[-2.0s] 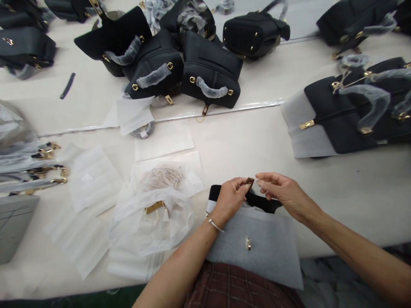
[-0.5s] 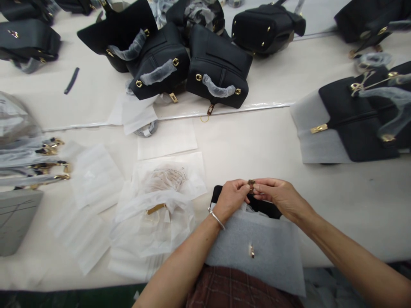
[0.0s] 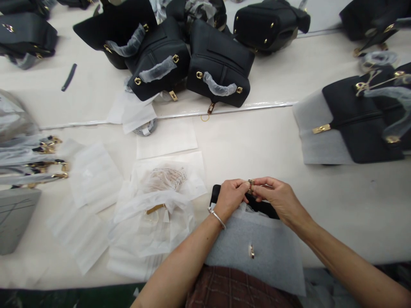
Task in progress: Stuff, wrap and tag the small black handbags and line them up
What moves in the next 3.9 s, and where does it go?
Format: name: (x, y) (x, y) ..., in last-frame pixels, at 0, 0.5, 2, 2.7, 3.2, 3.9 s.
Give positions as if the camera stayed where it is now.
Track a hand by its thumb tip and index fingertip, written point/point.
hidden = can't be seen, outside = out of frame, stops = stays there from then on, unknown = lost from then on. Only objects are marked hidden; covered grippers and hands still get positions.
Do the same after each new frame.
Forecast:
left hand: (249, 184)/(253, 194) (247, 188)/(254, 191) (250, 186)/(256, 186) (248, 183)/(254, 189) (247, 184)/(250, 194) (245, 182)/(246, 192)
right hand: (250, 186)/(253, 184) (250, 186)/(251, 183) (248, 180)/(249, 177) (247, 178)/(248, 178) (247, 180)/(248, 180) (243, 180)/(245, 183)

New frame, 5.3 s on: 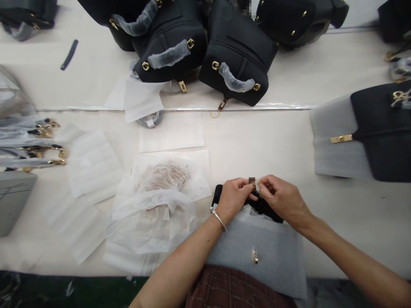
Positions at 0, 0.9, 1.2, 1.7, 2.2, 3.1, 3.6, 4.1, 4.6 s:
small black handbag: (254, 225) (253, 224) (254, 225) (254, 225) (257, 235) (256, 245) (262, 257) (261, 252) (260, 249)
white foam sheet: (260, 255) (260, 255) (260, 255) (260, 255) (260, 255) (262, 266) (265, 270) (260, 261) (256, 253)
left hand: (255, 186)/(259, 188) (250, 189)/(257, 185) (251, 195)/(256, 192) (248, 196)/(258, 199) (246, 191)/(257, 182) (262, 272)/(257, 246) (263, 276)/(256, 249) unknown
right hand: (261, 183)/(260, 186) (274, 176)/(275, 180) (281, 176)/(279, 153) (281, 194)/(276, 188) (265, 205)/(261, 202) (266, 242)/(258, 242) (272, 258)/(265, 256) unknown

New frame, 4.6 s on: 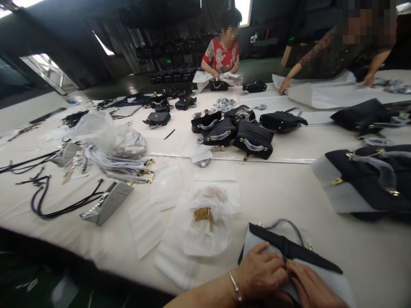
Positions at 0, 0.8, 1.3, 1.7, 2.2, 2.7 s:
small black handbag: (292, 261) (289, 269) (287, 268) (288, 268) (287, 270) (287, 272)
white foam sheet: (292, 272) (290, 276) (288, 276) (288, 276) (290, 281) (290, 279)
left hand: (289, 291)/(282, 276) (278, 284)/(282, 279) (278, 286)/(290, 279) (278, 288)/(288, 282) (274, 291)/(286, 278) (272, 293)/(285, 286)
right hand: (296, 282)/(286, 268) (294, 273)/(284, 268) (290, 265)/(288, 271) (289, 266)/(295, 277) (290, 268)/(296, 283) (295, 275)/(298, 282)

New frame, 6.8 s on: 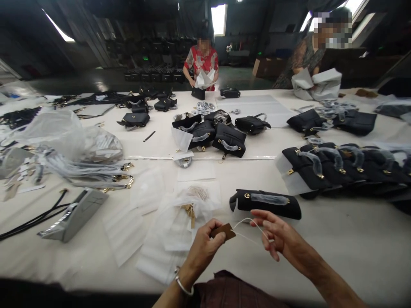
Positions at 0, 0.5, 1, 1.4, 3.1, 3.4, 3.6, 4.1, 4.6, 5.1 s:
brown hang tag with string: (223, 233) (227, 241) (225, 245) (244, 243) hidden hidden hidden (230, 191) (236, 187) hidden
left hand: (224, 235)/(225, 235) (227, 247)/(232, 240) (231, 250)/(231, 245) (233, 244)/(239, 234) unknown
right hand: (258, 221)/(250, 213) (239, 248)/(225, 228) (249, 230)/(250, 237) (274, 218)/(270, 223) unknown

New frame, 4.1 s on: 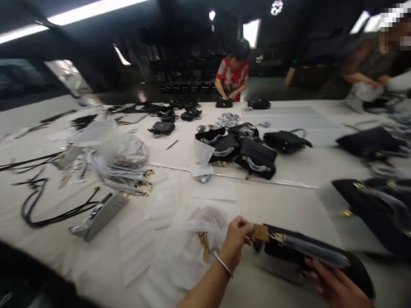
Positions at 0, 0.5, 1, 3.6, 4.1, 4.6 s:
brown hang tag with string: (260, 232) (271, 232) hidden hidden hidden hidden
small black handbag: (257, 158) (257, 158) (257, 158) (257, 158) (261, 160) (338, 236)
left hand: (254, 225)/(248, 232) (269, 230)/(267, 235) (260, 244)/(243, 217) (298, 251)/(288, 235) (257, 159)/(257, 165) (332, 187)/(336, 192)
right hand: (316, 265)/(315, 261) (379, 296)/(379, 290) (354, 293)/(363, 262) unknown

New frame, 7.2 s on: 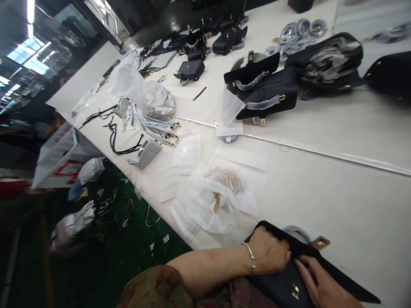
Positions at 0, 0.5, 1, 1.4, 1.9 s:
small black handbag: (302, 274) (295, 276) (288, 278) (303, 307) (303, 307)
white foam sheet: (172, 182) (172, 182) (173, 181) (237, 235) (278, 287)
left hand: (295, 255)/(289, 252) (249, 226)/(253, 216) (162, 178)/(158, 181) (219, 243)/(231, 219) outside/(321, 291)

